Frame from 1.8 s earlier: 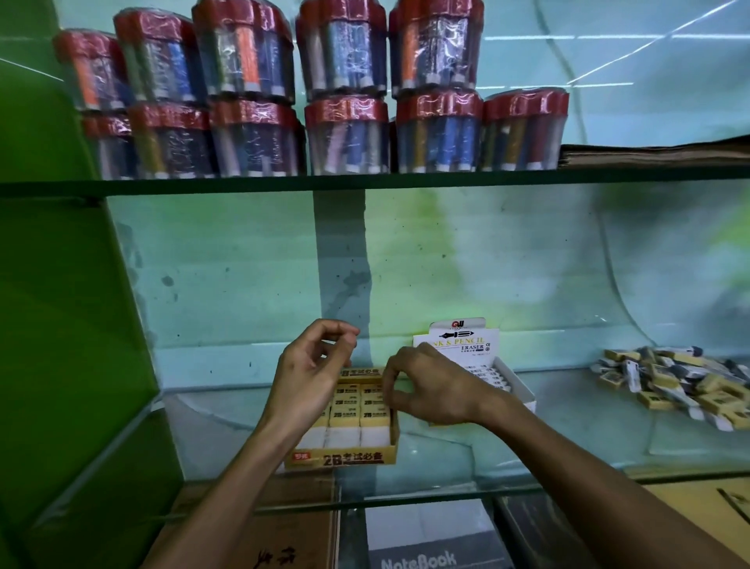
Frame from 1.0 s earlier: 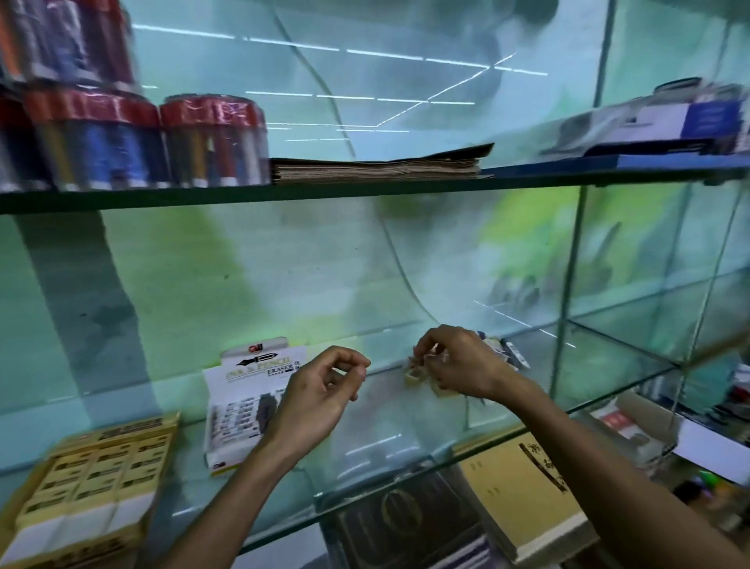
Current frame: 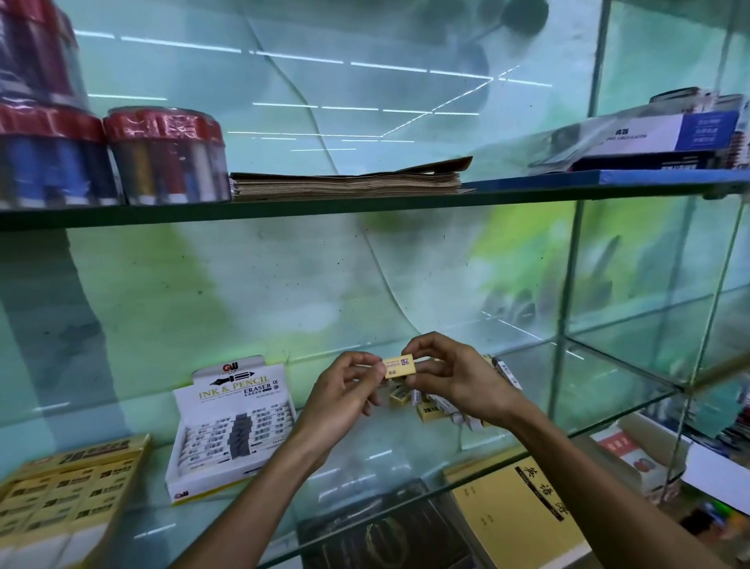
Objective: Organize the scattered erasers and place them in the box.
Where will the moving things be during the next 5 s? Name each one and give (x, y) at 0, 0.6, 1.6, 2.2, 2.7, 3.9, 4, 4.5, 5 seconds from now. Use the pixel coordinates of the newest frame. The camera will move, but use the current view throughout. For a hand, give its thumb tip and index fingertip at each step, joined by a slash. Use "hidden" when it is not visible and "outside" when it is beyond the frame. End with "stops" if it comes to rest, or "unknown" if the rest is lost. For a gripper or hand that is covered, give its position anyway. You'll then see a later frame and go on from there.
yellow 2B eraser: (398, 366) (370, 357) (133, 405) outside outside outside stops
yellow 2B eraser: hidden hidden hidden hidden hidden hidden hidden (403, 331) (336, 370)
left hand: (381, 366)/(381, 362) (337, 369)/(334, 367) (125, 419)/(136, 389) outside/(2, 526) outside/(14, 515) (364, 411)/(369, 410) (356, 409)/(362, 408) (336, 402)/(341, 402) (329, 391)/(321, 360)
right hand: (409, 382)/(406, 357) (372, 357)/(364, 349) (226, 410)/(212, 405) (114, 432)/(105, 425) (137, 422)/(130, 413) (405, 365)/(415, 352) (405, 365)/(412, 352) (417, 328)/(403, 324) (355, 364)/(344, 360)

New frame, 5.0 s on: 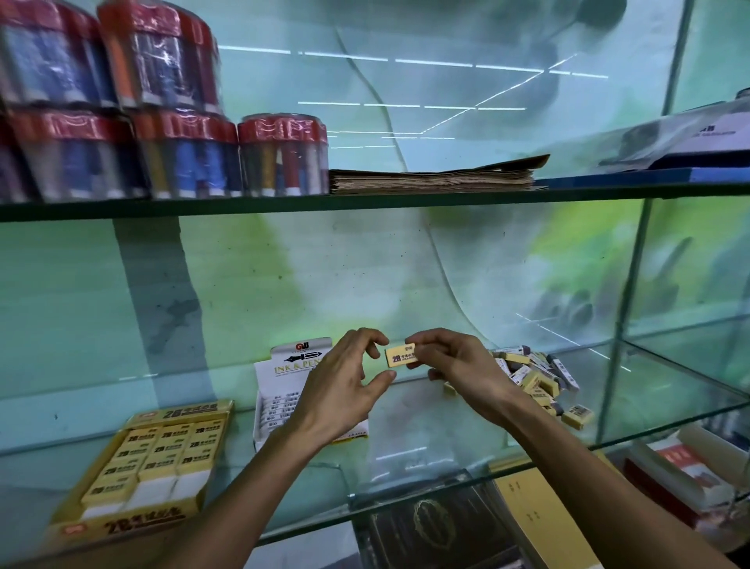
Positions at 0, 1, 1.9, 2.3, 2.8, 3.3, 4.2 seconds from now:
yellow 2B eraser: (401, 354) (245, 420) (150, 484) stops
white and grey eraser: hidden hidden hidden hidden hidden (476, 354) (388, 350)
left hand: (395, 372)/(388, 344) (204, 340)/(207, 331) (127, 356)/(133, 349) (261, 347)/(266, 343) (425, 375)/(427, 371) (442, 380)/(443, 375) (369, 358)/(374, 355)
right hand: (419, 350)/(408, 345) (255, 428)/(250, 417) (171, 469)/(167, 456) (324, 402)/(322, 405) (480, 360)/(474, 358) (457, 367)/(471, 360) (410, 350)/(403, 340)

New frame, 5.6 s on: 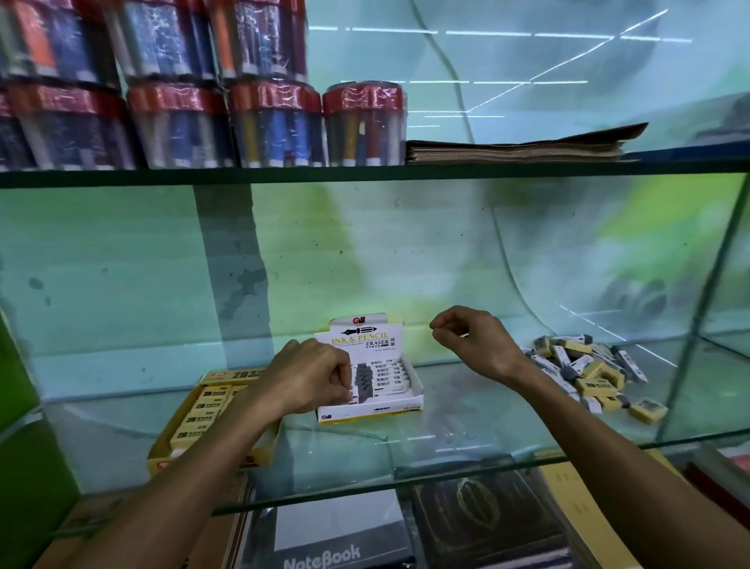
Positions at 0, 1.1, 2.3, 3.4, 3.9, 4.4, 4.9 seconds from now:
yellow 2B eraser: hidden (494, 345) (338, 356) (258, 433) stops
left hand: (350, 389)/(346, 383) (454, 351)/(457, 351) (314, 318)/(318, 323) (251, 320)/(258, 319) (422, 333)/(428, 332) (528, 367)/(533, 358) (537, 377)/(547, 373)
right hand: (437, 332)/(434, 330) (500, 341)/(491, 333) (349, 366)/(350, 359) (285, 397)/(291, 397) (461, 360)/(460, 363) (573, 341)/(570, 345) (579, 338)/(580, 342)

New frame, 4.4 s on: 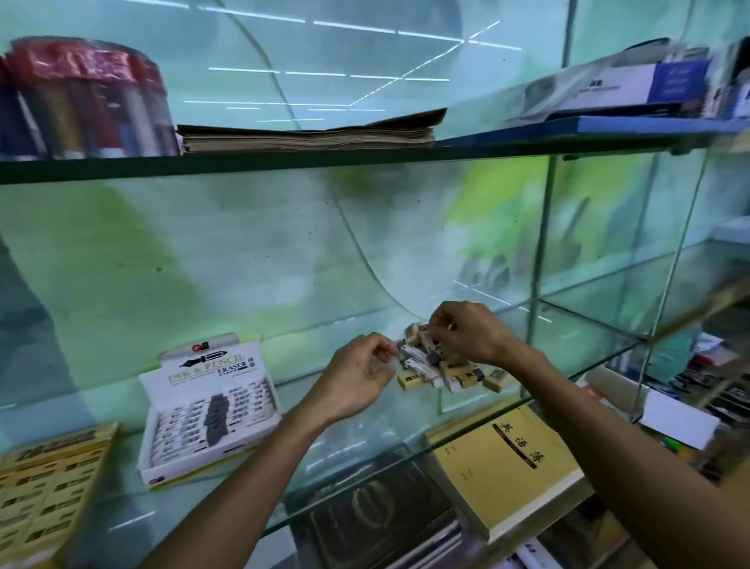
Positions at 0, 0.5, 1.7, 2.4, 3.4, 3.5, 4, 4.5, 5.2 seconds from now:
white and grey eraser: hidden (417, 372) (258, 368) (246, 416) hidden hidden hidden hidden hidden
white and grey eraser: hidden hidden hidden hidden hidden hidden (370, 316) (324, 337) (216, 326)
left hand: (394, 362)/(398, 351) (405, 369)/(414, 363) (189, 320)/(213, 324) (164, 339)/(182, 339) (348, 342)/(353, 341) (345, 341)/(350, 340) (344, 341)/(343, 331) (305, 338)/(304, 329) (220, 340)/(216, 318)
right hand: (434, 327)/(433, 330) (440, 323)/(441, 326) (266, 368)/(266, 362) (242, 419)/(241, 401) (371, 340)/(376, 331) (374, 339)/(378, 335) (389, 302)/(382, 309) (347, 337)/(344, 337) (267, 351)/(269, 349)

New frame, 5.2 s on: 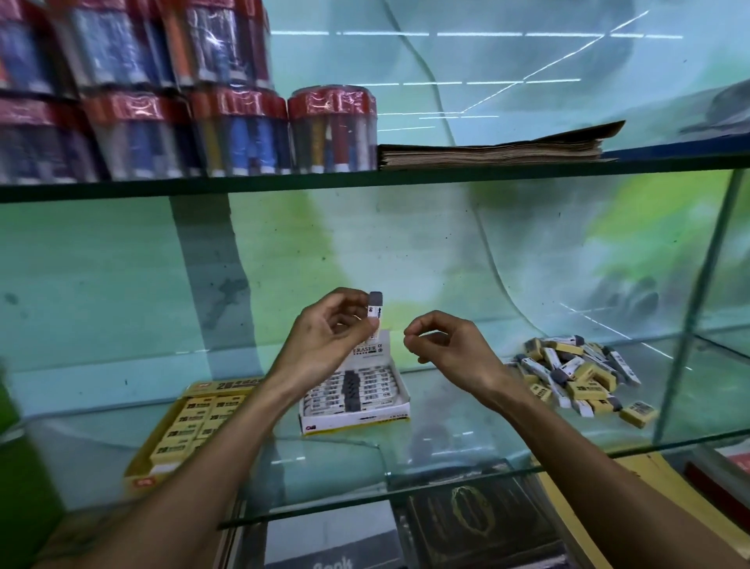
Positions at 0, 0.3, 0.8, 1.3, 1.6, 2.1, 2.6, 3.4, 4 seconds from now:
white and grey eraser: (374, 310) (349, 381) (341, 400) hidden hidden hidden hidden hidden hidden
white and grey eraser: (501, 361) (501, 361) (501, 361) (501, 361) (501, 361) (489, 351) (469, 349) (438, 325) (373, 364)
left hand: (377, 322)/(375, 303) (348, 386)/(356, 373) (327, 404)/(335, 403) (404, 376)/(404, 383) (453, 381)/(455, 385) (468, 370)/(471, 370) (462, 352)/(470, 330) (412, 329)/(425, 334) (329, 311)/(342, 309)
right hand: (406, 339)/(408, 337) (396, 346)/(398, 344) (392, 344)/(393, 344) (464, 332)/(464, 332) (512, 344)/(509, 340) (491, 355)/(486, 344) (478, 352)/(474, 335) (448, 326)/(438, 317) (379, 369)/(369, 361)

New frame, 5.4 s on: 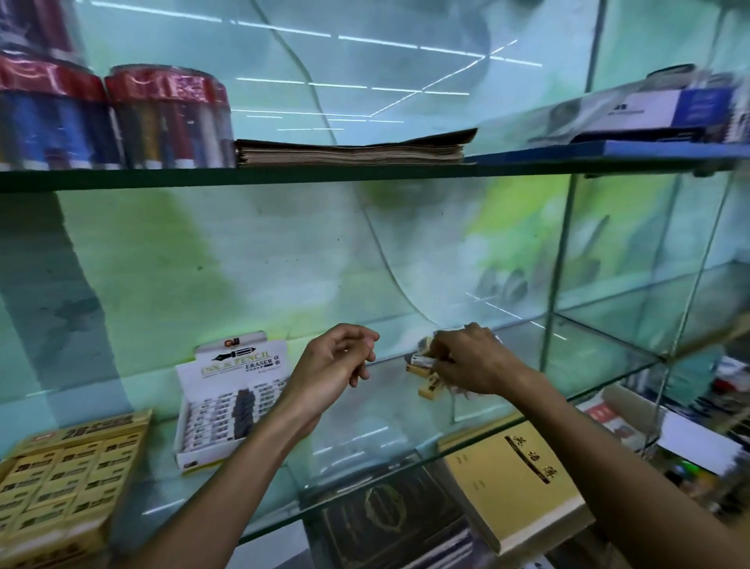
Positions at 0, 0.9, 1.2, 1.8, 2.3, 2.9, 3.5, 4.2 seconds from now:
white and grey eraser: (422, 360) (344, 338) (288, 346) (222, 406) (228, 432) hidden hidden hidden
left hand: (366, 344)/(377, 341) (341, 343)/(332, 332) (288, 345)/(284, 337) (233, 402)/(235, 389) (216, 438)/(234, 424) (256, 406)/(254, 409) (376, 364)/(381, 363) (380, 351)/(381, 349)
right hand: (434, 361)/(432, 352) (359, 345)/(350, 347) (317, 352)/(312, 355) (281, 356)/(274, 356) (282, 354)/(275, 355) (333, 344)/(325, 344) (446, 351)/(436, 347) (410, 368)/(411, 334)

